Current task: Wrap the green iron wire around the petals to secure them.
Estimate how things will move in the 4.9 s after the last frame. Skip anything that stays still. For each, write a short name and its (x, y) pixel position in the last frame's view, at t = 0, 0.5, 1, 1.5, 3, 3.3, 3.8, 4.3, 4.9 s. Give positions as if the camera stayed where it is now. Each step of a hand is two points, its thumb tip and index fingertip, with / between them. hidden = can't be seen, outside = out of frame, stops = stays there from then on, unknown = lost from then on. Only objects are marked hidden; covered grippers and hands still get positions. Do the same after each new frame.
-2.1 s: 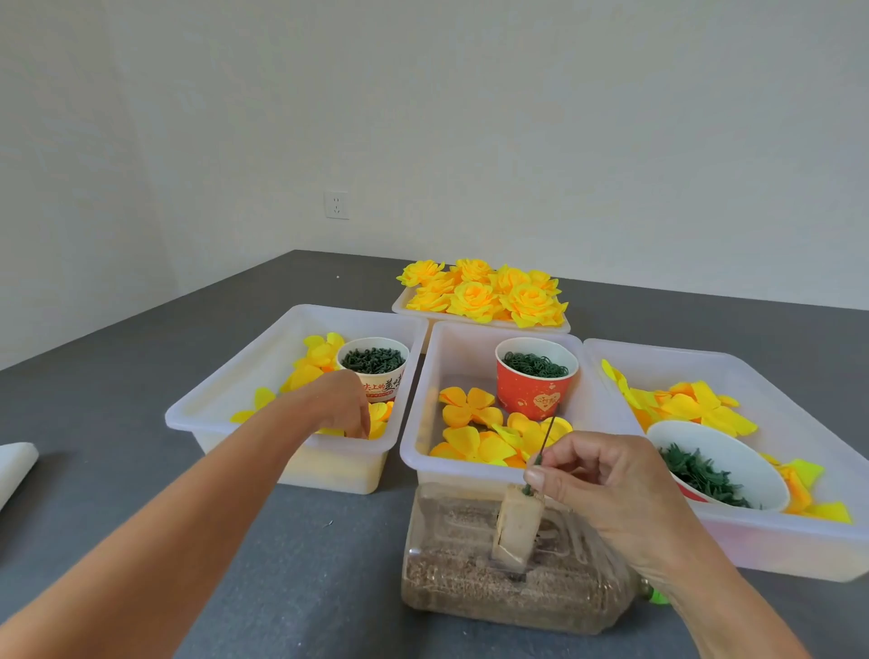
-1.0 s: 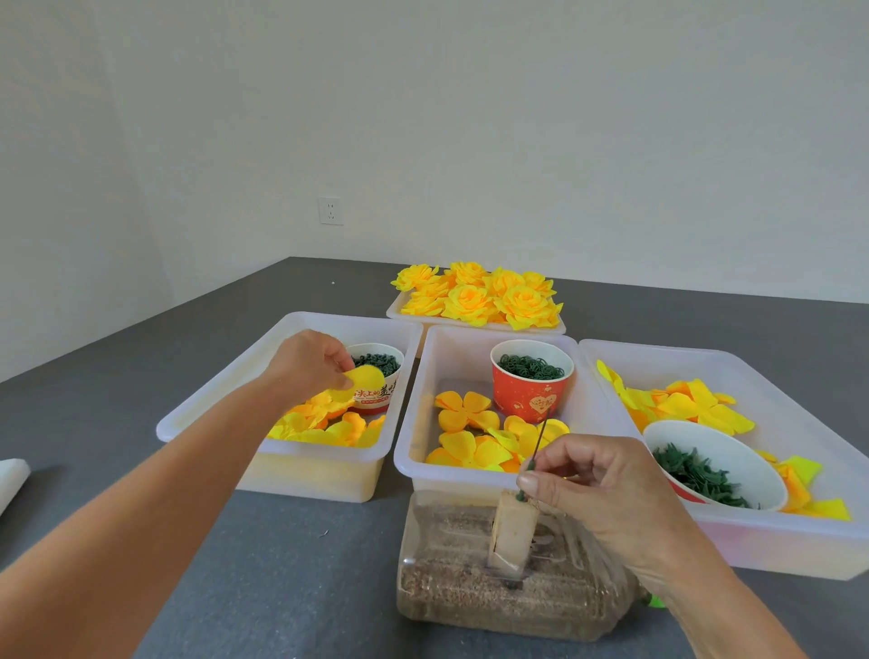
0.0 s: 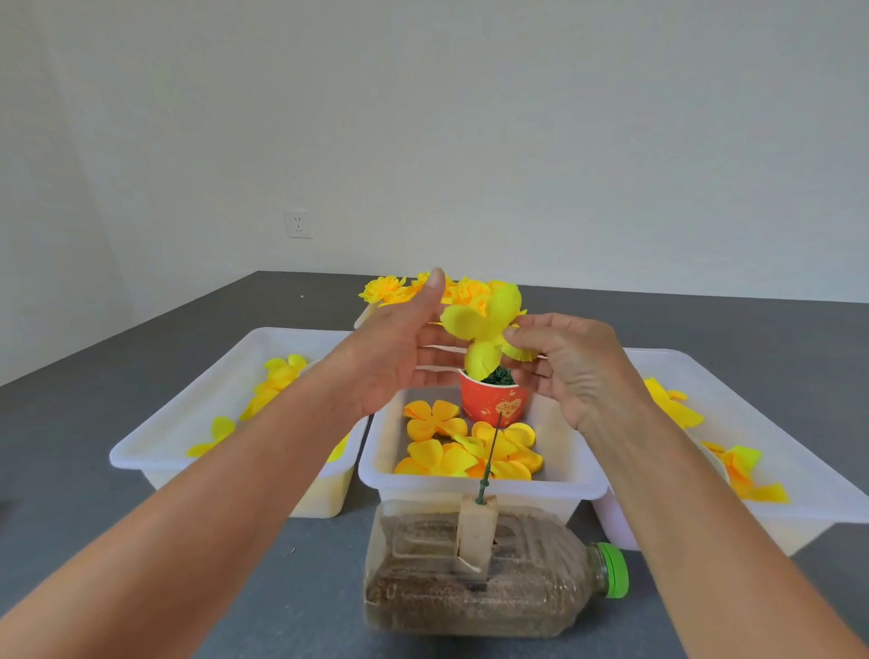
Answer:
small yellow four-lobed petal layer: (489, 330) (491, 338) (501, 400) (498, 414) (488, 475) (488, 475) (488, 478) (489, 481) (486, 496)
left hand: (452, 278)/(477, 325) (476, 327)/(476, 321) (494, 404)/(489, 387) (492, 416)/(493, 403) (479, 466)/(475, 447) (482, 470)/(478, 446) (478, 478)/(480, 448) (478, 483)/(480, 451) (473, 488)/(472, 464)
right hand: (495, 333)/(506, 326) (496, 340)/(496, 325) (493, 400)/(501, 395) (491, 415)/(499, 407) (483, 467)/(472, 451) (486, 468)/(474, 448) (484, 474)/(477, 454) (484, 478)/(473, 457) (484, 489)/(476, 464)

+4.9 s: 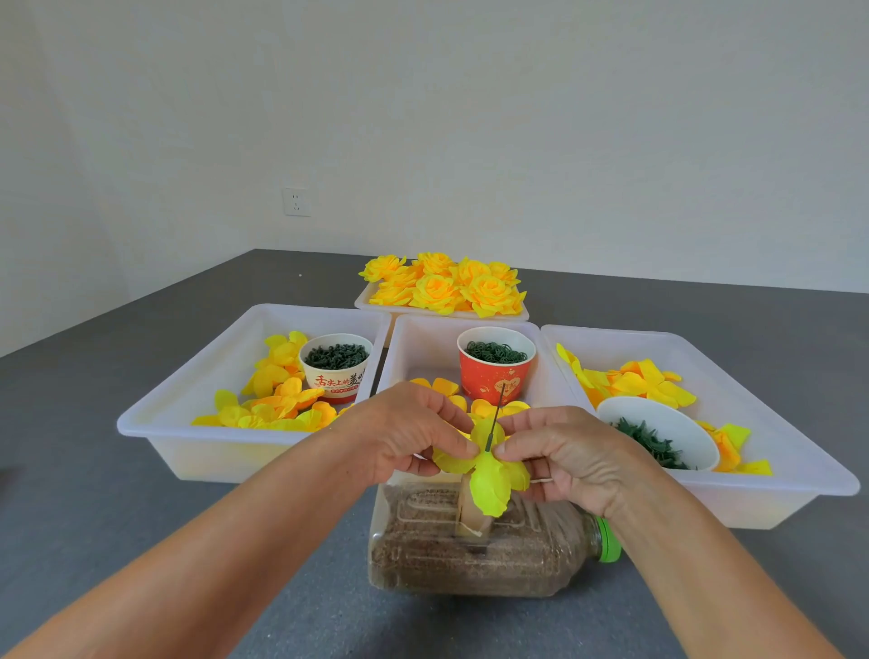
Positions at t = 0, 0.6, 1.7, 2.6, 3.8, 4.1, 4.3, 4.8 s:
small green plastic ring: hidden hidden hidden (489, 325) (524, 313) (525, 339) (521, 361) (499, 380)
left hand: (476, 457)/(475, 435) (507, 462)/(501, 450) (453, 371)/(460, 367) (461, 378)/(465, 375) (519, 311)/(517, 309) (503, 338)/(502, 338) (495, 398)/(500, 383) (508, 403)/(509, 403)
right hand: (486, 458)/(478, 436) (500, 446)/(499, 427) (498, 349)/(492, 343) (486, 326)/(489, 327) (514, 330)/(514, 298) (512, 358)/(520, 334) (509, 381)/(518, 356) (489, 399)/(493, 374)

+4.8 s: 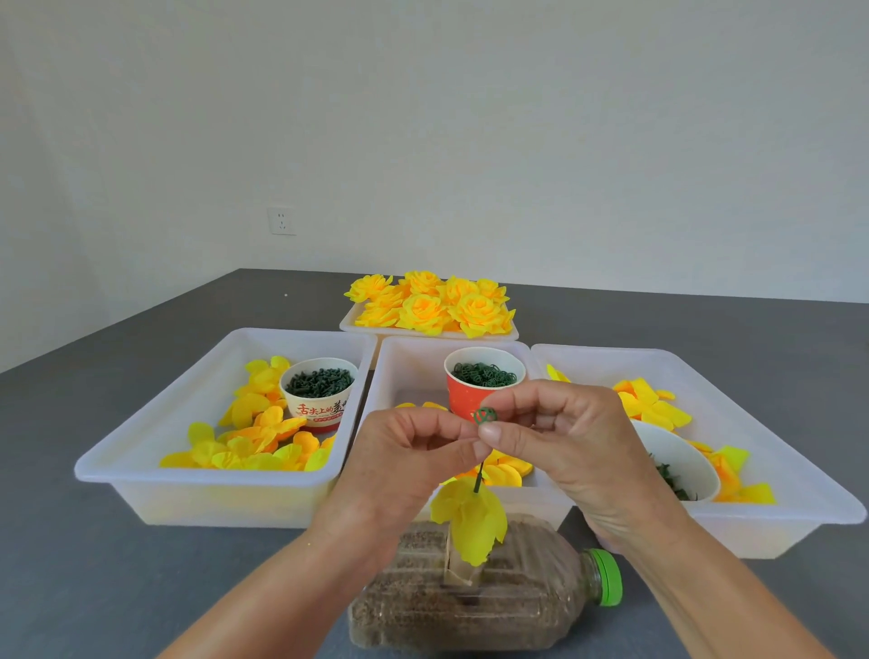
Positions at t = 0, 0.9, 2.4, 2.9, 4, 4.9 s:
small green plastic ring: (486, 416) (489, 422) (477, 477) (473, 479) (472, 477) (476, 490)
left hand: (496, 444)/(498, 443) (498, 445)/(496, 445) (474, 465)/(475, 465) (470, 477)/(474, 466) (469, 460)/(472, 452) (480, 475)/(483, 475)
right hand: (476, 436)/(479, 411) (480, 444)/(485, 418) (468, 499)/(468, 474) (468, 491)/(471, 479) (462, 482)/(469, 481) (475, 486)/(473, 480)

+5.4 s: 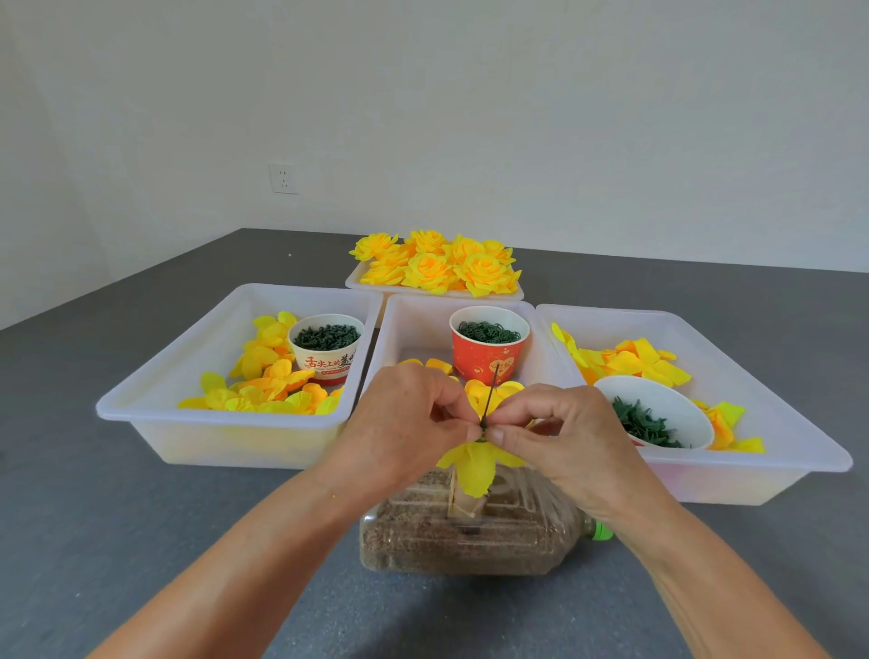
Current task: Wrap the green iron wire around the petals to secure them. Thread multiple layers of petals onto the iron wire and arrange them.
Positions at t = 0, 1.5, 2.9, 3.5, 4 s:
left hand: (478, 427)/(484, 431) (482, 417)/(483, 421) (474, 400)/(470, 423) (497, 434)/(488, 433) (476, 416)/(480, 415)
right hand: (480, 433)/(481, 431) (472, 432)/(478, 428) (464, 442)/(478, 442) (520, 400)/(517, 395) (464, 399)/(478, 403)

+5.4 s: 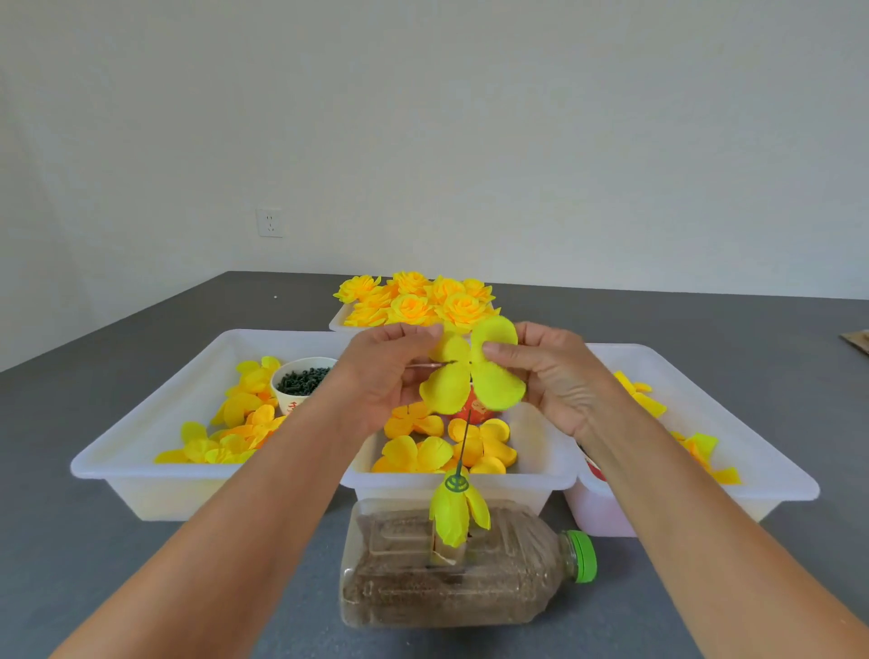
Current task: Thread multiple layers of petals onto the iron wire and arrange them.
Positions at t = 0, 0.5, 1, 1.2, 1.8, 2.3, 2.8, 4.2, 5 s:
large yellow four-lobed petal layer: (471, 364) (470, 384) (467, 417) (469, 417) (467, 433) (465, 449) (460, 472) (456, 488) (452, 498)
left hand: (448, 330)/(445, 339) (473, 372)/(474, 361) (465, 413)/(467, 400) (467, 415)/(468, 401) (462, 428)/(467, 418) (448, 434)/(443, 421) (448, 466)/(442, 445) (446, 473)/(442, 455) (449, 482)/(446, 456)
right hand: (482, 354)/(479, 340) (481, 386)/(457, 367) (464, 417)/(450, 401) (465, 419)/(452, 402) (463, 426)/(456, 411) (461, 436)/(450, 421) (456, 461)/(442, 447) (471, 462)/(460, 434) (460, 477)/(452, 462)

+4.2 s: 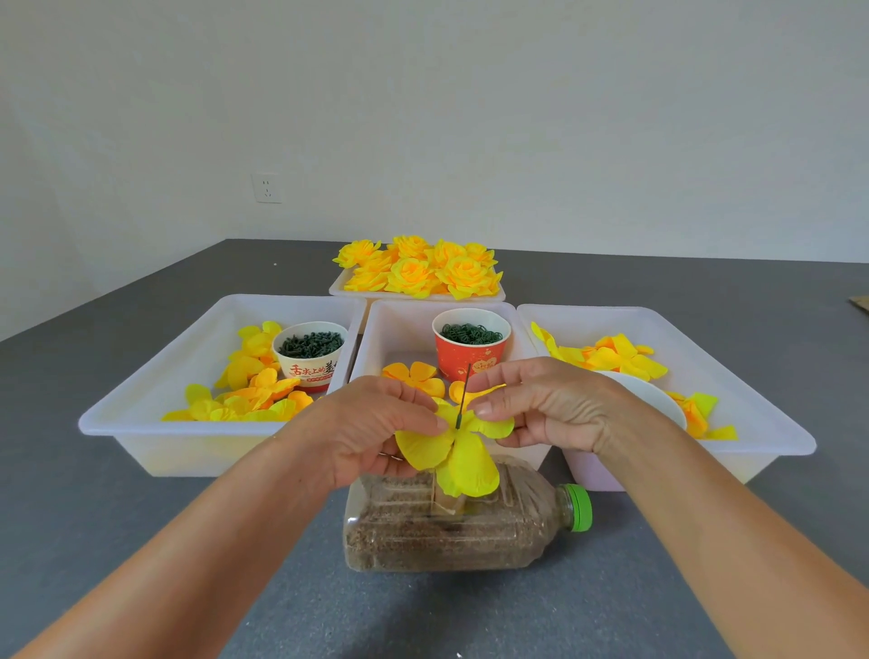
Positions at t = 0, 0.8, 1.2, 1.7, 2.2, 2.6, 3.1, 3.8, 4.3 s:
large yellow four-lobed petal layer: (456, 442) (452, 451) (453, 459) stops
large yellow four-lobed petal layer: hidden hidden hidden hidden hidden hidden (437, 374) (452, 341) (488, 356)
left hand: (446, 428)/(442, 411) (449, 436)/(446, 412) (464, 424)/(462, 423) (473, 428)/(469, 424) (468, 435)/(460, 428) (467, 438)/(460, 430) (468, 438)/(459, 431) (460, 434)/(461, 426) (460, 436)/(462, 427)
right hand: (471, 418)/(460, 391) (460, 431)/(451, 417) (449, 442)/(458, 428) (468, 439)/(470, 421) (437, 402)/(448, 408) (445, 416)/(449, 418) (446, 388)/(454, 392) (452, 356)/(454, 360) (486, 365)/(484, 357)

